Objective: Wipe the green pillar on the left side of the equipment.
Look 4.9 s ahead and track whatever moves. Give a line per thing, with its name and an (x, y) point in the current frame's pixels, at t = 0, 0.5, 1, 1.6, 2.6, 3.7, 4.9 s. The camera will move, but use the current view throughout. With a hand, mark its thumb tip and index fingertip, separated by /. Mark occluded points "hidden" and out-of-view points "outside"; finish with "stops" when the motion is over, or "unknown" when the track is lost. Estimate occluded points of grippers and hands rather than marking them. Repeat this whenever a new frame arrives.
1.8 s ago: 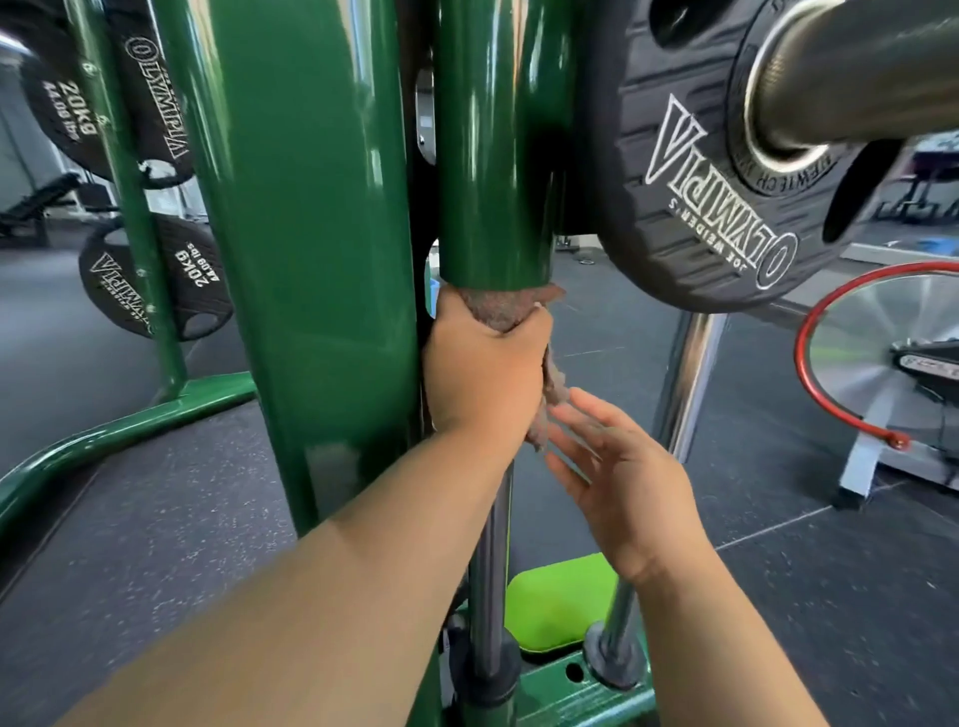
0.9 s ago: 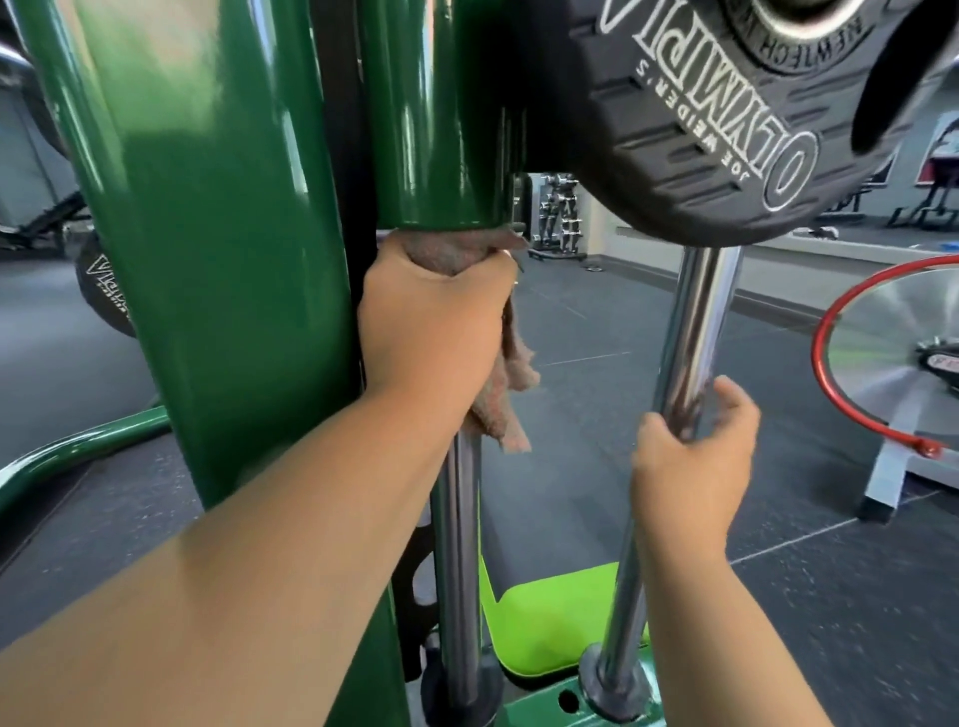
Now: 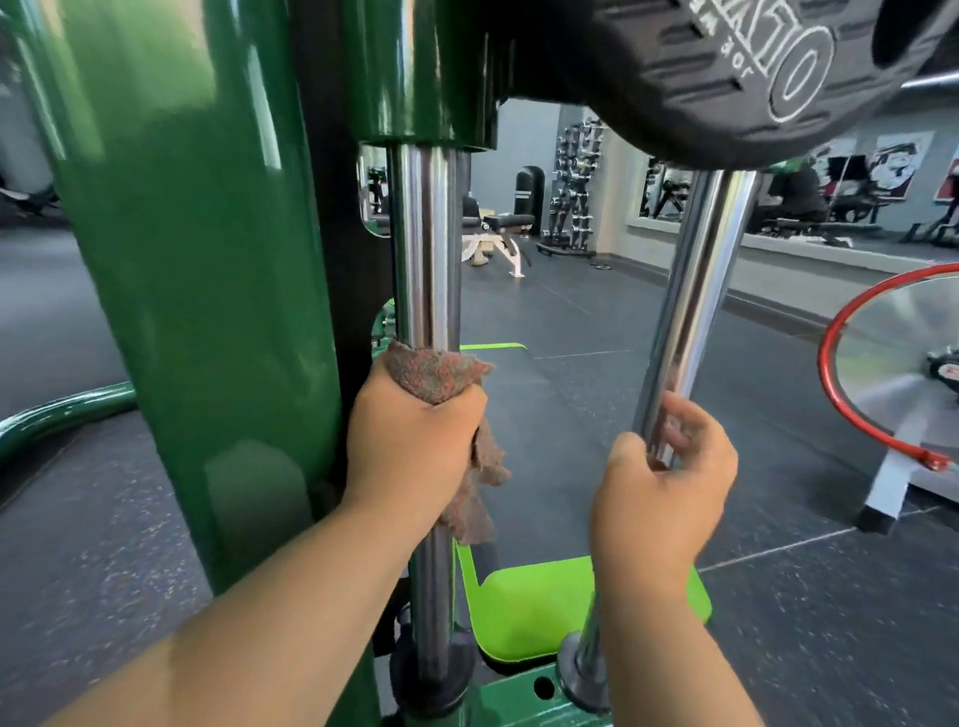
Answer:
brown cleaning cloth: (450, 390) (446, 386) (451, 246) (466, 449) (445, 640) (416, 673) (486, 640)
left hand: (468, 387)/(462, 375) (471, 388)/(462, 371) (475, 261)/(459, 228) (473, 418)/(444, 400) (462, 629)/(406, 596) (391, 702)/outside outside/(390, 663)
right hand: (633, 445)/(668, 394) (597, 448)/(642, 426) (616, 454)/(654, 431) (587, 506)/(677, 468) (500, 682)/(485, 681) (431, 674)/(422, 633) (485, 672)/(467, 641)

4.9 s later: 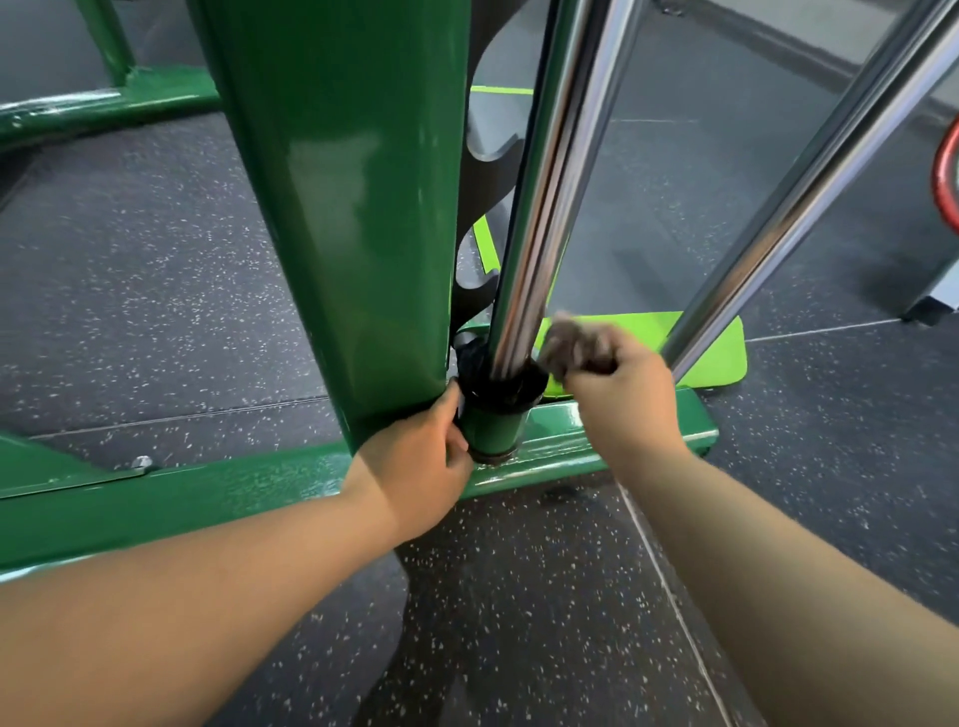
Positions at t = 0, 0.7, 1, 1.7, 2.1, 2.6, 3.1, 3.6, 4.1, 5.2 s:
brown cleaning cloth: (575, 348) (527, 457) (569, 396) (543, 426) (523, 439) (501, 456) (477, 436) (551, 377) (525, 466) (666, 456)
left hand: (460, 439)/(459, 369) (467, 430)/(480, 352) (459, 458)/(463, 391) (454, 497)/(468, 425) (432, 477)/(468, 429) (410, 464)/(451, 436) (384, 467)/(419, 450) (490, 488)/(463, 397) (482, 485)/(460, 398) (507, 509)/(533, 448)
right hand: (568, 378)/(556, 346) (518, 464)/(506, 436) (553, 413)/(561, 386) (529, 435)/(525, 428) (524, 452)/(519, 460) (467, 449)/(483, 447) (457, 445)/(460, 421) (536, 392)/(532, 350) (533, 399)/(512, 401) (678, 442)/(672, 440)

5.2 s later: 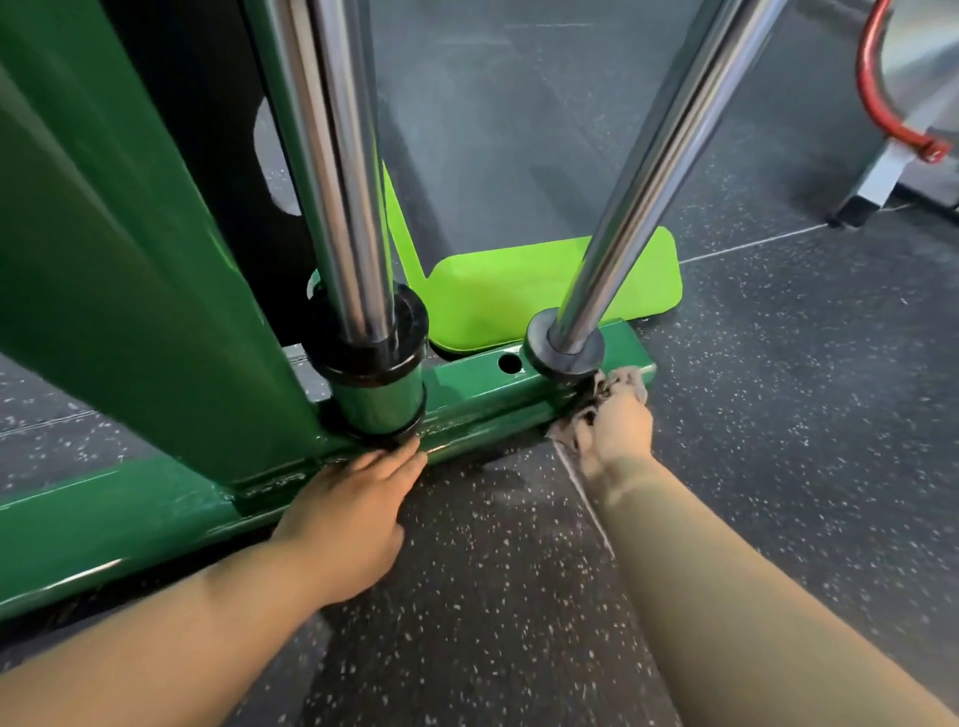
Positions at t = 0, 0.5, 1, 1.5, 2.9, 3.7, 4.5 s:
brown cleaning cloth: (599, 402) (610, 369) (533, 427) (556, 407) (484, 423) (170, 524) (146, 437)
left hand: (412, 496)/(438, 418) (419, 501)/(440, 426) (350, 524)/(375, 455) (344, 529)/(383, 465) (174, 590)/(201, 521) (177, 570)/(172, 480) (154, 460)/(174, 438)
right hand: (610, 385)/(605, 383) (588, 398)/(602, 372) (529, 424)/(529, 424) (551, 419)/(578, 386) (478, 433)/(489, 423) (184, 529)/(145, 542) (319, 492)/(298, 481)

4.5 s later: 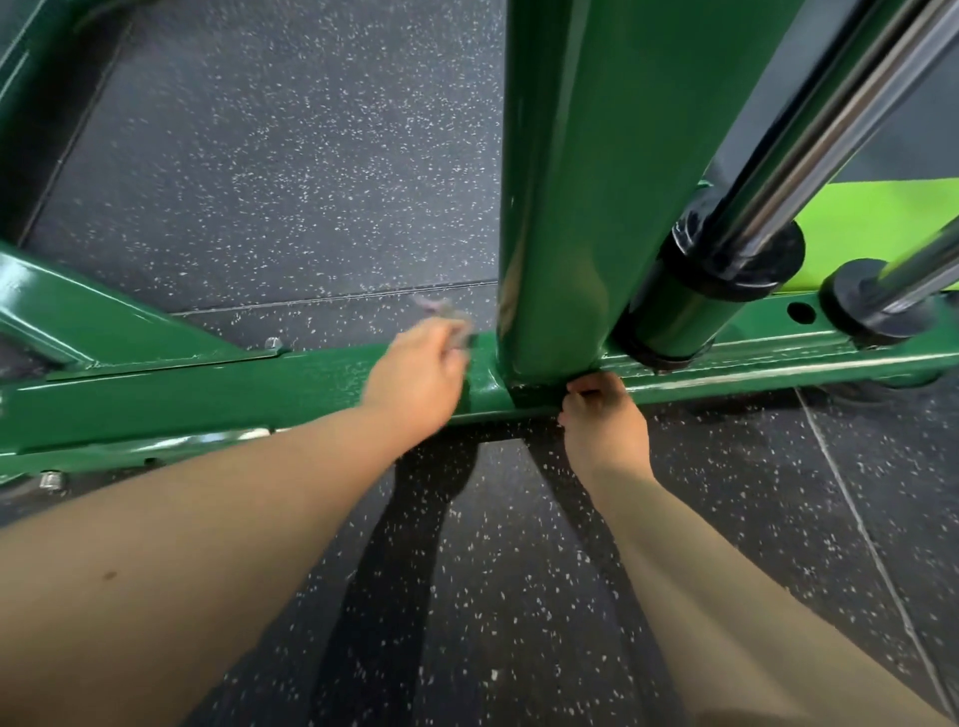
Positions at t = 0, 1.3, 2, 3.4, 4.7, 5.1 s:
brown cleaning cloth: (445, 321) (486, 361) hidden hidden hidden hidden
left hand: (453, 341)/(461, 326) (481, 371)/(498, 330) unknown

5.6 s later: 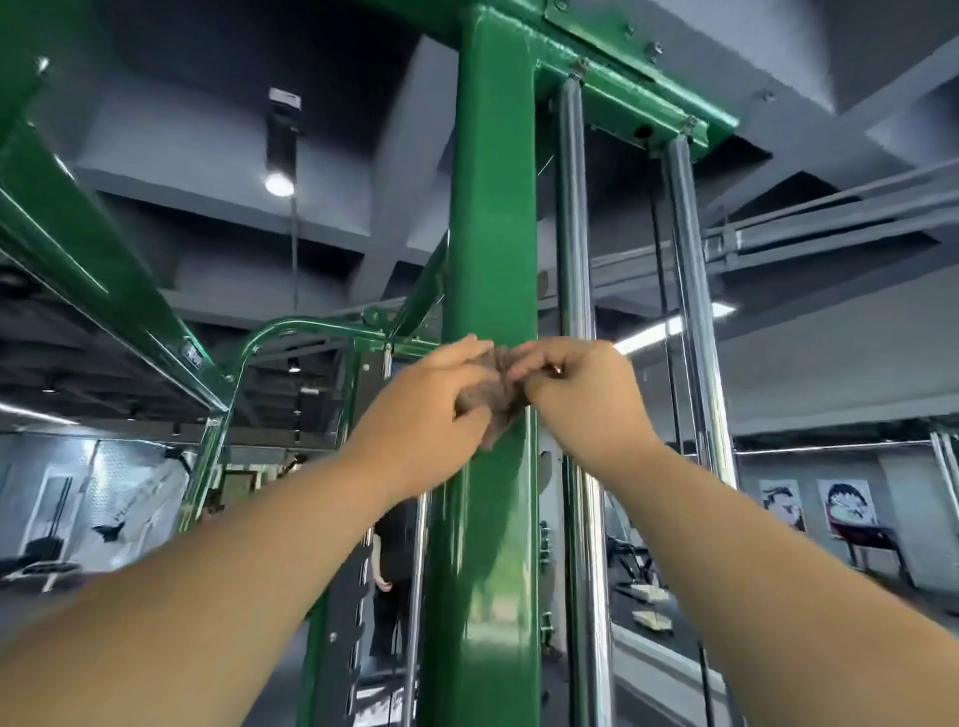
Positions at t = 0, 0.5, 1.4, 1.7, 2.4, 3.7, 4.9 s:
brown cleaning cloth: (498, 393) (490, 394) (525, 277) (518, 302) (519, 219) (521, 57) (450, 18)
left hand: (469, 384)/(513, 365) (469, 367)/(497, 337) (538, 264)/(546, 255) (553, 298)/(559, 259) (527, 223)/(557, 195) (510, 62)/(533, 44) (463, 47)/(446, 39)
right hand: (538, 380)/(509, 381) (482, 401)/(469, 351) (561, 278)/(575, 227) (551, 261)/(564, 214) (558, 208)/(585, 182) (556, 220)/(597, 166) (496, 190)/(506, 148)

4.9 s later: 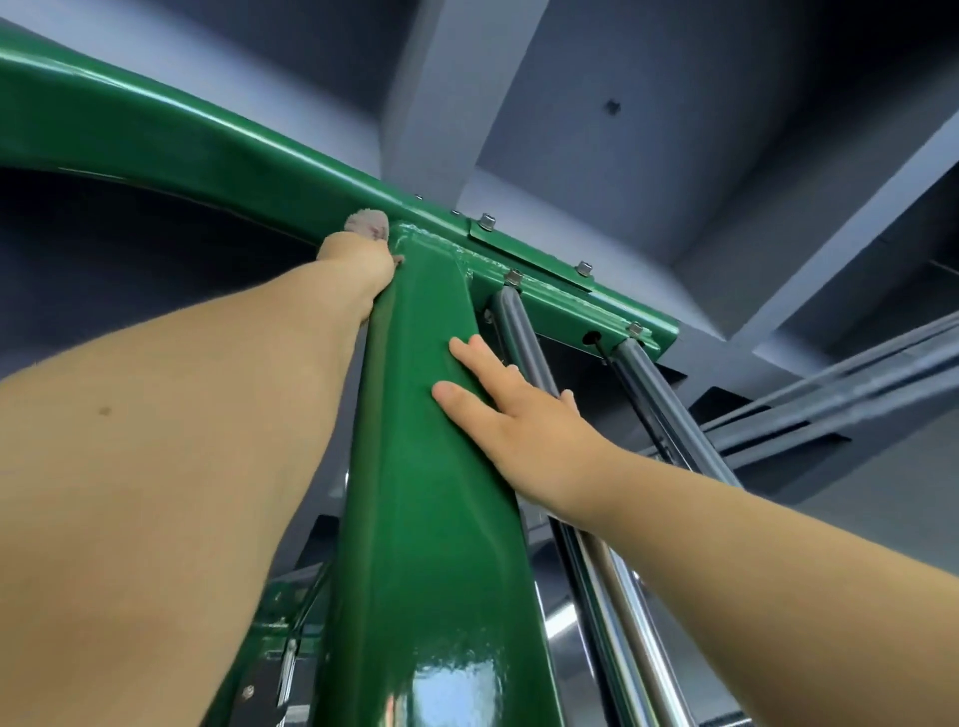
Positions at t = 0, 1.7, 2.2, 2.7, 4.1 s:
brown cleaning cloth: (367, 226) (366, 455) (544, 515) (472, 296) (381, 348)
left hand: (382, 250)/(364, 249) (404, 484)/(376, 401) (428, 415)/(401, 337) (413, 341)/(384, 327) (351, 329)/(375, 345)
right hand: (433, 380)/(443, 332) (482, 423)/(454, 388) (542, 478)/(534, 483) (477, 288)/(465, 304) (352, 416)/(409, 336)

